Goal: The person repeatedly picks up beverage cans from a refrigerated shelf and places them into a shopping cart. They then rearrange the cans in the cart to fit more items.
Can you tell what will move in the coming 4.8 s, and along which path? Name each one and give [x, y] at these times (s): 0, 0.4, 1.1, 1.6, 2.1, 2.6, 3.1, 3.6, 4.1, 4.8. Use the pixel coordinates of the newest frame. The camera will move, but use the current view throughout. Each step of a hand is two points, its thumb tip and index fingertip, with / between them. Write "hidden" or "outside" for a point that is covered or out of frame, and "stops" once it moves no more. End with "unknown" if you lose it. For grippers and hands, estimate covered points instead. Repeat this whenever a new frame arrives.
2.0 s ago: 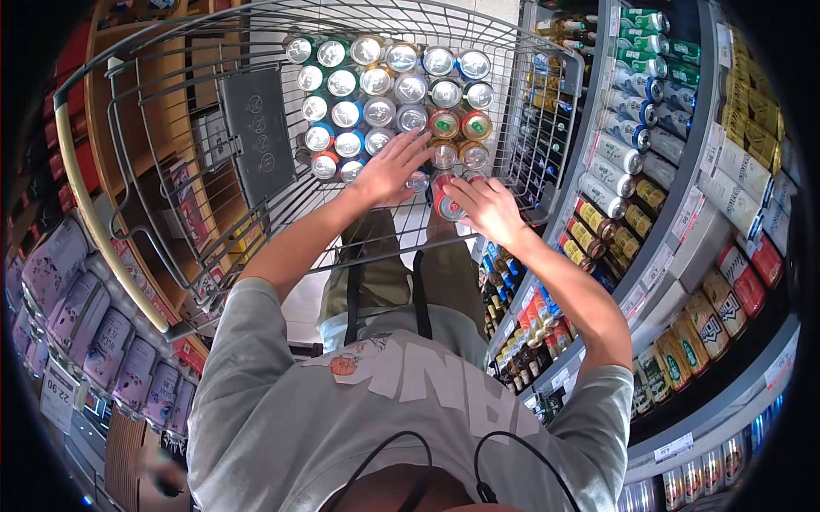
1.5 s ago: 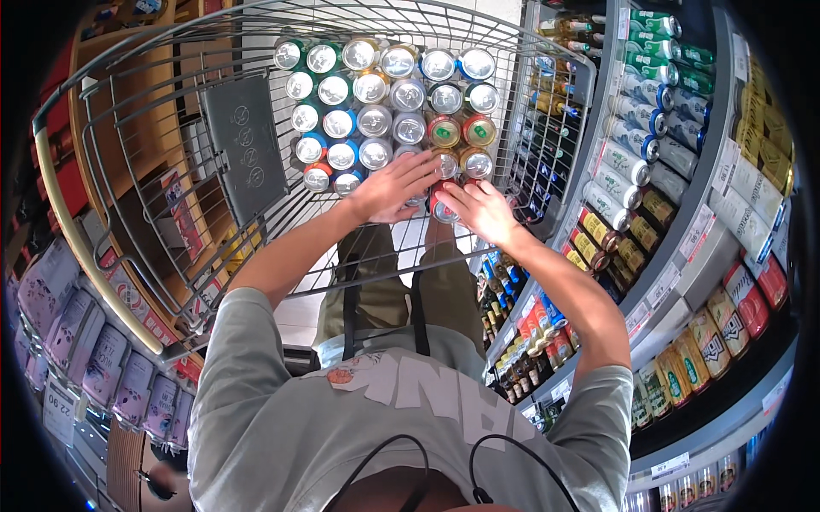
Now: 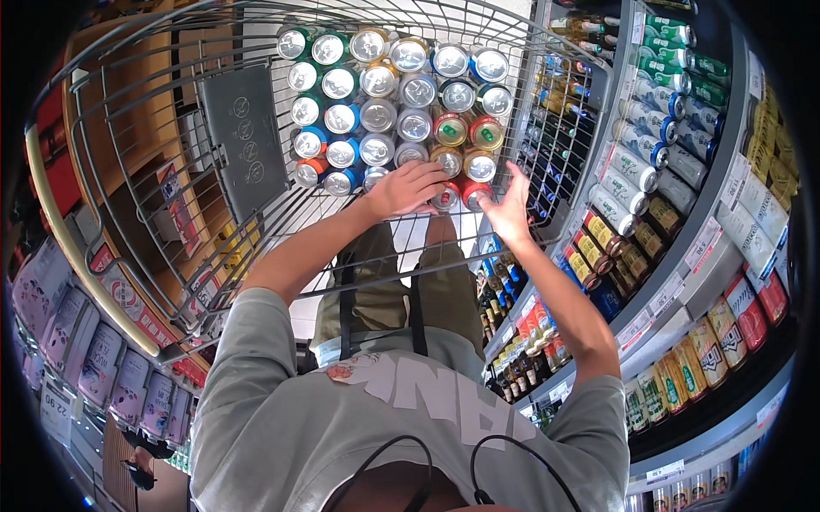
red can: [445, 197] [442, 197] [428, 190] [432, 193] stops
red can: [477, 196] [486, 195] [482, 194] [482, 194] [479, 197] [475, 195] [458, 194] [468, 199] stops
orange can: [309, 172] [309, 172] [309, 172] [309, 172] [308, 173] [325, 183] [319, 178] [319, 181] [304, 180] [304, 180]
blue can: [340, 182] [340, 182] [340, 182] [340, 182] [340, 182] [340, 182] [335, 200] [341, 199] [336, 189] [339, 192]
left hand: [433, 209]/[444, 187] [429, 199]/[442, 191] [408, 205]/[416, 201] [301, 185]/[284, 163] [318, 176]/[294, 162] [335, 185]/[312, 173] [338, 187]/[313, 172] [333, 198]/[325, 186] [330, 182]/[339, 187] [343, 191]/[315, 180]
right hand: [482, 196]/[509, 163] [445, 203]/[441, 187] [441, 206]/[437, 192] [442, 210]/[439, 198] [471, 204]/[503, 180] [462, 201]/[477, 186] [456, 200]/[473, 185] [467, 205]/[479, 189] [481, 205]/[494, 191] [458, 202]/[507, 163]

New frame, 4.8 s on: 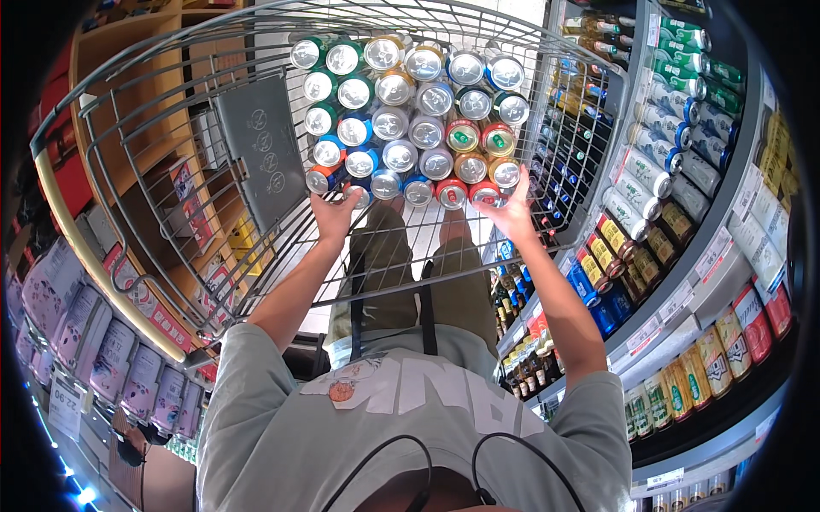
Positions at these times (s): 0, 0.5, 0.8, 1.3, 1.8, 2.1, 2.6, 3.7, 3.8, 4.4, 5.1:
orange can: [320, 179] [329, 180] [327, 179] [333, 180] [336, 180] [338, 181] [338, 182] [340, 197] [340, 197] [334, 206] [334, 206]
blue can: [328, 152] [328, 152] [328, 152] [328, 152] [328, 152] [328, 152] [328, 152] [319, 151] [319, 151] [330, 165] [334, 178]
left hand: [360, 191]/[331, 179] [363, 191]/[315, 167] [359, 186]/[316, 169] [362, 180]/[320, 178] [365, 186]/[324, 176] [367, 189]/[329, 176] [366, 189]/[329, 182] [331, 178]/[309, 148] [331, 176]/[311, 146] [330, 182]/[329, 148] [343, 180]/[330, 153]
right hand: [474, 203]/[523, 165] [478, 206]/[524, 165] [484, 210]/[521, 165] [485, 209]/[520, 166] [489, 210]/[521, 163] stops

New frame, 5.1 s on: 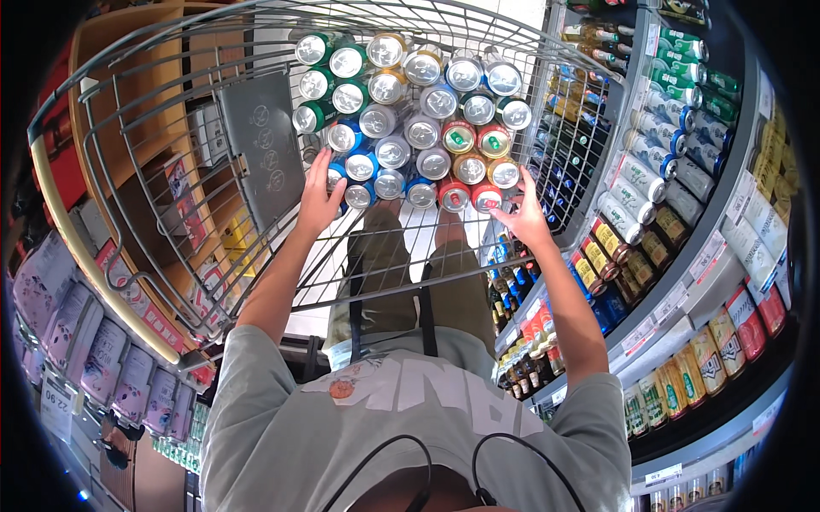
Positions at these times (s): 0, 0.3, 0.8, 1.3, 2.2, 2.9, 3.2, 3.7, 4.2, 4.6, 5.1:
blue can: [333, 177] [314, 172] stops
green can: [307, 118] [307, 118] [318, 120] [323, 125] [324, 148] stops
green can: [314, 84] [314, 84] [314, 84] [314, 84] [317, 83] [321, 94] [321, 109] [322, 114] stops
green can: [313, 49] [313, 49] [313, 49] [313, 49] [313, 49] [313, 49] [313, 49] [313, 49] [326, 51] [324, 78] [325, 78]
left hand: [342, 179]/[330, 152] [320, 158]/[310, 127] [317, 134]/[316, 104] [317, 147]/[327, 119] [325, 107]/[309, 71] [328, 114]/[315, 76] [322, 130]/[317, 94] [317, 113]/[315, 82] [313, 67]/[338, 34] [317, 93]/[331, 59] [335, 91]/[337, 58]
right hand: [492, 212]/[525, 167] [514, 195]/[540, 163] [347, 162]/[337, 147] [355, 145]/[347, 134] [362, 149]/[348, 134] [389, 140]/[374, 107] [390, 139]/[374, 108] [386, 137]/[374, 110] [374, 67]/[367, 32] [376, 73]/[376, 37] [386, 75]/[377, 45]

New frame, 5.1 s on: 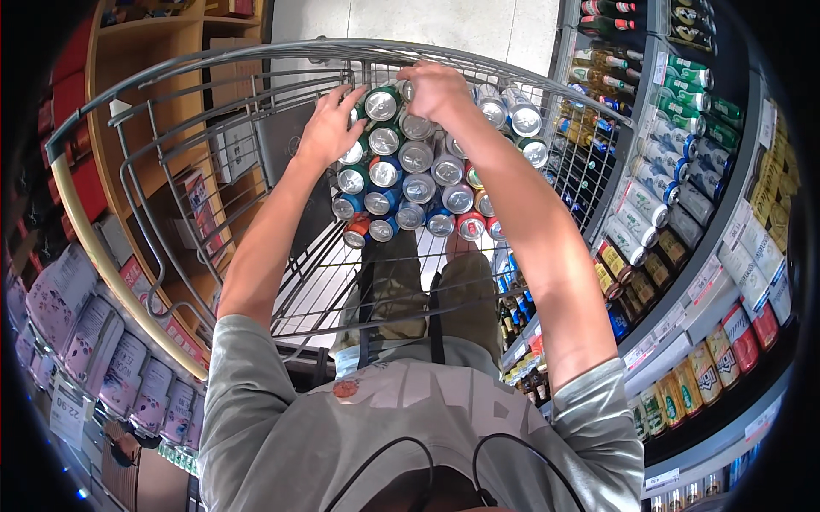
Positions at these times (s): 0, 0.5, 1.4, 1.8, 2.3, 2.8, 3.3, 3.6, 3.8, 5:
orange can: [356, 232] [356, 232] [354, 230] [354, 229] [354, 214] stops
green can: [352, 109] [352, 112] [349, 74] stops
left hand: [361, 122]/[362, 88] [353, 124]/[343, 91] [357, 237]/[351, 224] [356, 237]/[354, 222] [348, 222]/[351, 218] [361, 222]/[372, 225] [391, 217]/[387, 214] [393, 218]/[385, 217] [393, 218]/[384, 217] [352, 215]/[366, 208]
right hand: [410, 108]/[401, 76] [408, 111]/[399, 79] [405, 107]/[397, 74] [403, 106]/[402, 69] [407, 111]/[405, 75] [405, 108]/[403, 74] [405, 108]/[404, 74] [409, 107]/[404, 75] [410, 108]/[404, 75] [341, 96]/[358, 69]

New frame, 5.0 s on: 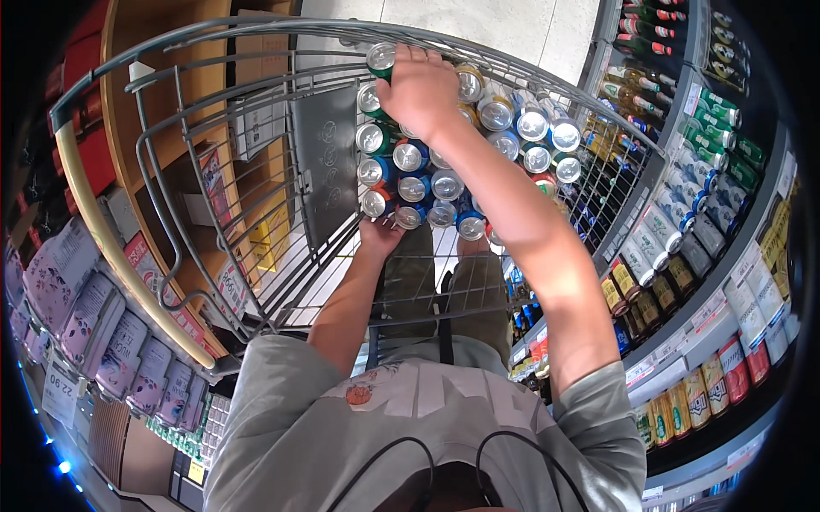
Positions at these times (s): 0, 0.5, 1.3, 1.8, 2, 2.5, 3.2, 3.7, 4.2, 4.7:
green can: [383, 59] [391, 71] [391, 85] [389, 82] [387, 81] [371, 78] [389, 81] [415, 81] stops
left hand: [373, 204]/[386, 198] [376, 198]/[388, 186] [376, 197]/[385, 187] [372, 199]/[386, 188] [367, 206]/[384, 202] [363, 206]/[388, 210] [390, 87]/[392, 70] [460, 94]/[470, 66] [445, 99]/[460, 71] [423, 93]/[468, 71]
right hand: [383, 83]/[403, 58] [369, 87]/[412, 56] [384, 99]/[395, 63] [386, 96]/[395, 58] [388, 97]/[398, 59] [568, 209]/[581, 196] [547, 202]/[554, 195] [556, 160]/[561, 145] [555, 152]/[572, 136] [478, 131]/[476, 89]

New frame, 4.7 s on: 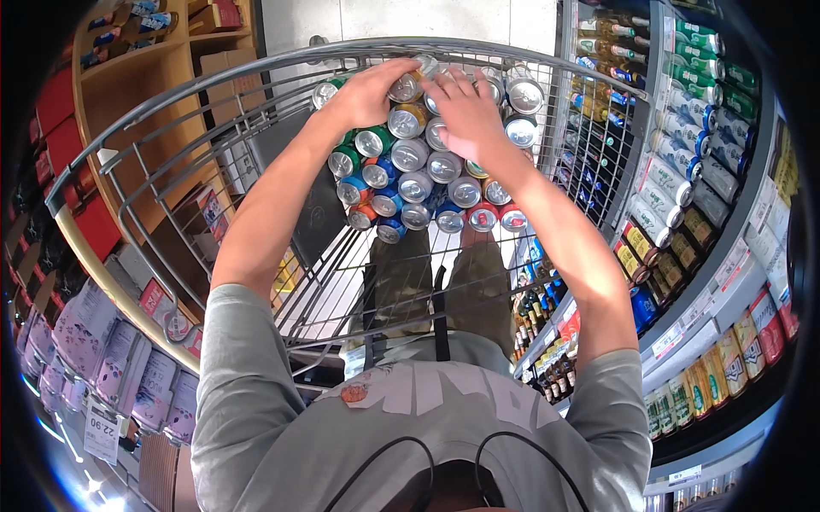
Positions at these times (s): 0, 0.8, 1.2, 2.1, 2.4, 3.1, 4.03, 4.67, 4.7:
slim silver can: [415, 216] [415, 216] [415, 216] [418, 228] [417, 227] [419, 229] [412, 235] stops
white and gold can: [406, 84] [409, 97] [419, 94] [426, 90] [428, 93] [428, 93] [430, 100] [413, 106] [414, 106]
left hand: [380, 97]/[417, 63] [408, 107]/[421, 76] [414, 110]/[431, 86] [428, 123]/[430, 81] [425, 125]/[431, 85] [426, 129]/[436, 90] [441, 117]/[434, 87] [389, 127]/[405, 93] [388, 127]/[403, 94]
right hand: [444, 121]/[430, 79] [444, 118]/[438, 85] [423, 231]/[416, 219] [422, 243]/[409, 232] [423, 243]/[409, 231] [428, 243]/[414, 234] [454, 226]/[444, 214] [418, 132]/[417, 88] [417, 131]/[417, 89]

